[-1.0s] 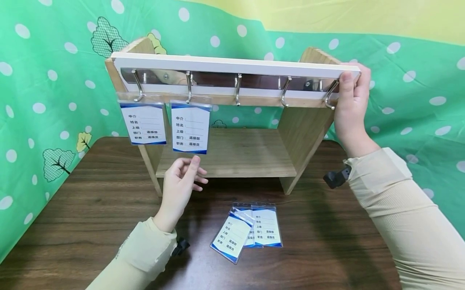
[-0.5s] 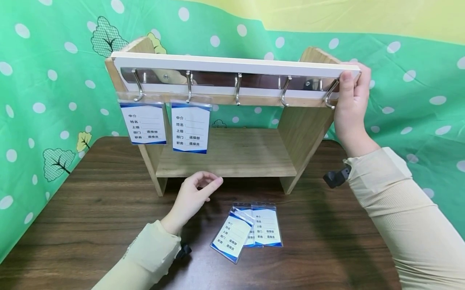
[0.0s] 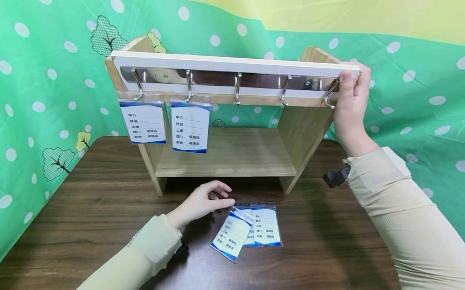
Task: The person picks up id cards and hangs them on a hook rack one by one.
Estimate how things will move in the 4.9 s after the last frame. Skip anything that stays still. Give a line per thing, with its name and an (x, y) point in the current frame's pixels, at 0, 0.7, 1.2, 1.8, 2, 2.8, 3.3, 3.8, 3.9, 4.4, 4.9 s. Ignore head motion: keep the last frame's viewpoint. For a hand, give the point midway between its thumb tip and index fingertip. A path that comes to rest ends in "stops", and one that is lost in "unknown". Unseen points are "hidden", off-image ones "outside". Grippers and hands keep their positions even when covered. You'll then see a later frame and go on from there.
blue and white ID card: (232, 234) (233, 234) (233, 235) (233, 235) (233, 235) (232, 234) (234, 232) (244, 224) (247, 219) (254, 191) (255, 170)
left hand: (239, 198) (247, 219) (244, 228) (239, 237) (239, 236) (241, 226) (241, 220) (247, 203) (249, 197) (251, 165) (249, 148)

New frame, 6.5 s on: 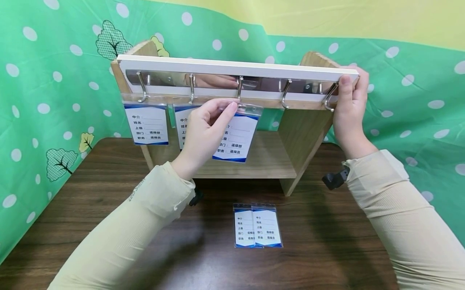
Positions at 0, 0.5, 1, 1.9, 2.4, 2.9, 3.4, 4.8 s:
left hand: (243, 104) (245, 102) (245, 103) (244, 100) (240, 100) (235, 103) (233, 116) (237, 159)

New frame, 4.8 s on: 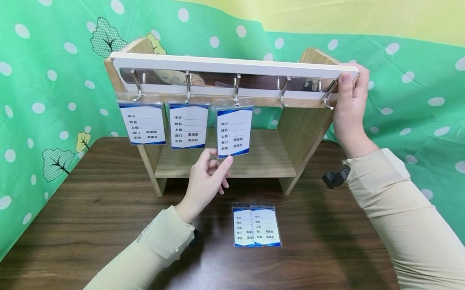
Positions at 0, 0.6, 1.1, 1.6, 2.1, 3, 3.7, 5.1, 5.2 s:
blue and white ID card: (265, 226) (265, 226) (265, 226) (265, 226) (265, 225) (264, 224) (267, 231) (266, 200) (266, 198)
left hand: (235, 158) (248, 177) (261, 196) (267, 204) (271, 214) (265, 217) (266, 215) (283, 181) (283, 177)

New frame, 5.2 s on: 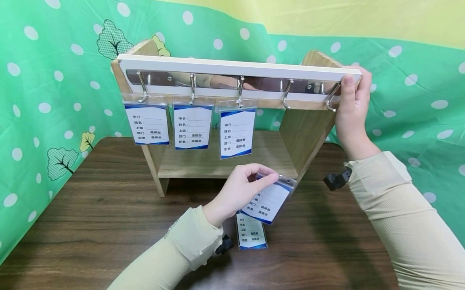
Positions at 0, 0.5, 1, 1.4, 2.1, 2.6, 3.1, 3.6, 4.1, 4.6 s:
blue and white ID card: (268, 198) (269, 179) (274, 163) (278, 147) (282, 132) (277, 133) (280, 130) (279, 129) stops
left hand: (285, 178) (281, 157) (286, 138) (291, 125) (295, 104) (294, 102) (290, 103) (288, 112) (283, 130) (277, 149)

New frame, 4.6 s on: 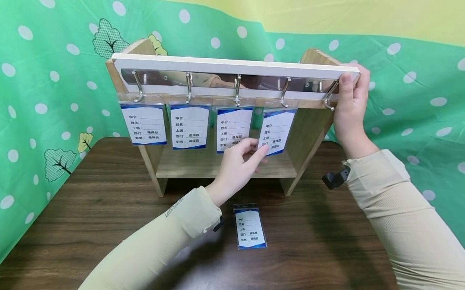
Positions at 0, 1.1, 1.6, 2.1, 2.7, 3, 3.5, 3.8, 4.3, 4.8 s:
left hand: (275, 148) (268, 185) (265, 196) (264, 205) (260, 212) (259, 215) (256, 217) stops

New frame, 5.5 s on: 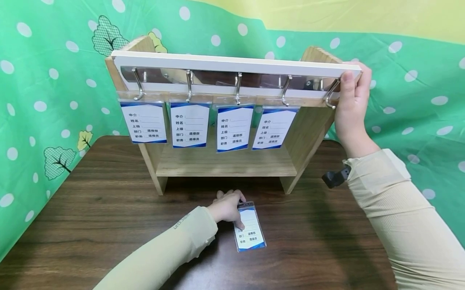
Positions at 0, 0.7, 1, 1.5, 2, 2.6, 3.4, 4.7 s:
blue and white ID card: (248, 226) (250, 214) (255, 206) (257, 202) (263, 199) (274, 193) (307, 154) (322, 134)
left hand: (251, 217) (255, 202) (256, 196) (258, 188) (264, 183) (284, 174) (318, 132) (343, 104)

